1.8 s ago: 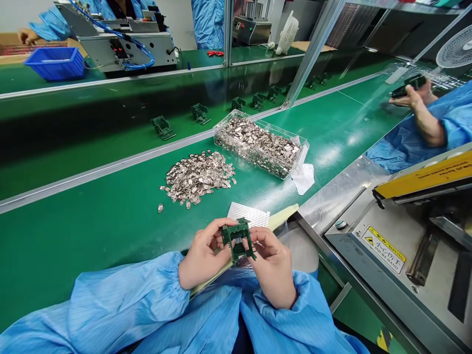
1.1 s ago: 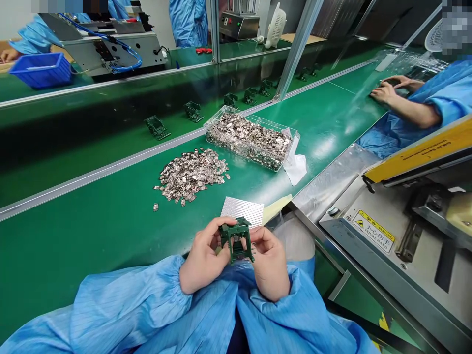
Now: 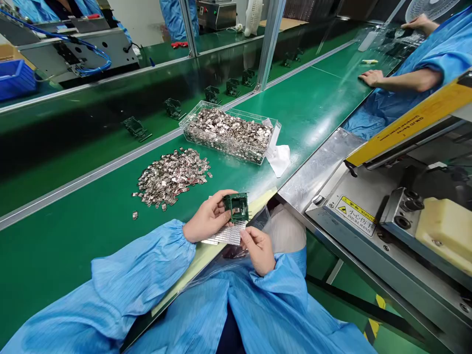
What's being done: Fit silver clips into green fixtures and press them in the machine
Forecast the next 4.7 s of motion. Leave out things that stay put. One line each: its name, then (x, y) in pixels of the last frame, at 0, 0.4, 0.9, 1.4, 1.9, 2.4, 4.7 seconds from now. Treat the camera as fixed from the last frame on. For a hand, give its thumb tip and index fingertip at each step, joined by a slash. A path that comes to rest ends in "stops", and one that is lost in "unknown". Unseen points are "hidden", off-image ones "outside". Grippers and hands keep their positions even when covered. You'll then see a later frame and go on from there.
green plastic fixture: (237, 207) (236, 208) (235, 209) (237, 209) (242, 217) outside hidden
green plastic fixture: outside outside outside outside outside outside (101, 145)
left hand: (238, 212)/(237, 196) (237, 212)/(239, 197) (233, 210)/(236, 197) (230, 212)/(234, 197) (235, 219)/(239, 200) (396, 275)/(431, 222) (105, 142)/(83, 137)
right hand: (240, 231)/(237, 243) (239, 237)/(236, 248) (249, 224)/(245, 223) (238, 209)/(237, 212) (239, 215)/(254, 215) outside (267, 200)/(267, 195)

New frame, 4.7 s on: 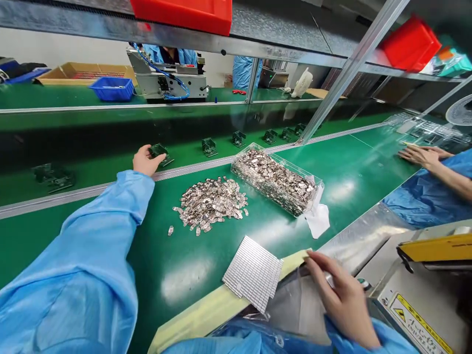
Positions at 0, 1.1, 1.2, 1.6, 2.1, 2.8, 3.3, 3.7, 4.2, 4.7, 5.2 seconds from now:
green plastic fixture: (159, 154) (178, 152) stops
green plastic fixture: (59, 179) (52, 173) (80, 186) (244, 258) (261, 280) (258, 283) (266, 298) (272, 261) (280, 260) (280, 262) (287, 278)
small silver clip: hidden (273, 223) (275, 237) (272, 277) hidden hidden hidden hidden hidden hidden hidden
left hand: (166, 155)/(152, 146) (85, 179)/(53, 173) unknown
right hand: (310, 267)/(306, 258) (270, 223)/(270, 220) (277, 237)/(276, 236) (278, 281)/(274, 284) (263, 283)/(263, 288) (262, 282)/(263, 285) (272, 296)/(272, 302) (295, 303)/(281, 300) (269, 297)/(259, 310) (296, 292)/(291, 288) (284, 272)/(283, 280)

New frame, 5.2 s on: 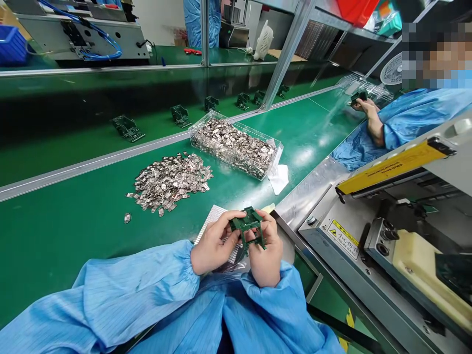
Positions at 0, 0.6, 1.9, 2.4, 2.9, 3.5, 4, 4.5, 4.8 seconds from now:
green plastic fixture: hidden outside (316, 254) (310, 244) (67, 140) (82, 136) stops
green plastic fixture: (248, 229) (426, 336) outside hidden hidden hidden hidden hidden hidden
green plastic fixture: hidden hidden hidden outside outside outside outside (73, 184) (219, 237)
small silver clip: hidden hidden hidden hidden hidden (205, 182) (218, 203) (240, 239) (242, 246)
left hand: (239, 231)/(245, 216) (352, 285)/(361, 253) (310, 270)/(320, 244) (311, 252)/(321, 235) (76, 141)/(39, 131) outside outside (98, 198)/(66, 184) (223, 255)/(213, 218)
right hand: (246, 226)/(247, 232) outside/(433, 307) unknown

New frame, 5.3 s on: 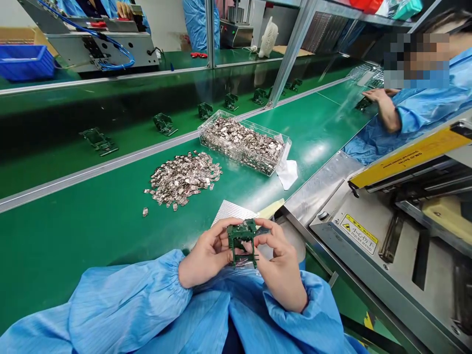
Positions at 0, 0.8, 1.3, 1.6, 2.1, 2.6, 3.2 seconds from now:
green plastic fixture: (243, 242) (242, 242) (244, 247) (252, 250) (261, 213) (255, 200) (261, 220)
left hand: (244, 254)/(243, 224) (240, 243)/(238, 229) (242, 249)/(241, 233) (251, 251)/(246, 232) (269, 222)/(257, 203) (263, 208)/(251, 196) (256, 225)/(257, 209)
right hand: (249, 244)/(248, 250) (247, 243)/(247, 247) (246, 245)/(252, 253) (262, 250)/(261, 251) (251, 238)/(245, 250) (246, 247)/(247, 261) (264, 226)/(263, 225)

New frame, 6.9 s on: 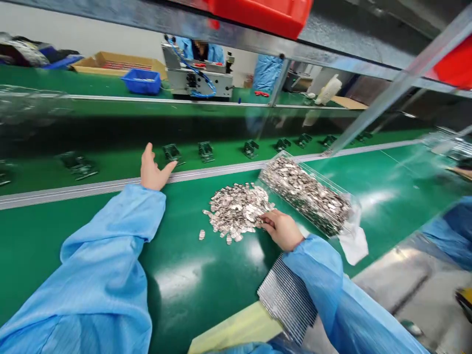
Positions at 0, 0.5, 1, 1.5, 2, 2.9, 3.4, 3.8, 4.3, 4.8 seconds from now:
green plastic fixture: (77, 164) (79, 164) (111, 173) (317, 317) (316, 323) (308, 319) (310, 325) (318, 340) (334, 306) (339, 294)
small silver clip: (259, 220) (273, 242) (295, 275) (332, 332) (320, 334) hidden hidden hidden hidden hidden
left hand: (167, 160)/(140, 147) (101, 175)/(47, 157) (138, 180)/(110, 171) (310, 332)/(300, 289) (311, 335)/(302, 294) (295, 318)/(289, 290) (295, 319)/(294, 297) (297, 336)/(299, 308) (328, 307)/(310, 277) (335, 297)/(318, 268)

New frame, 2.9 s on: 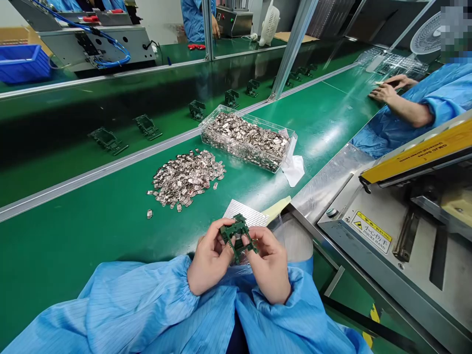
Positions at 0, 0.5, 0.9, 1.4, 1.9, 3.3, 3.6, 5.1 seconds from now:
green plastic fixture: hidden hidden hidden hidden hidden hidden outside (359, 251)
green plastic fixture: (238, 237) (238, 240) (244, 247) (255, 219) (265, 209) (273, 228) (379, 299) outside
left hand: (236, 241)/(233, 224) (236, 242)/(235, 227) (241, 252)/(240, 233) (257, 222)/(247, 207) (265, 213)/(257, 199) (268, 231)/(269, 213) (335, 281)/(351, 238) (333, 261)/(348, 239)
right hand: (244, 238)/(244, 240) (242, 238)/(246, 243) (244, 248)/(253, 251) (273, 243)/(262, 244) (259, 242)/(253, 253) (277, 240)/(290, 208) (376, 329)/(387, 272) unknown

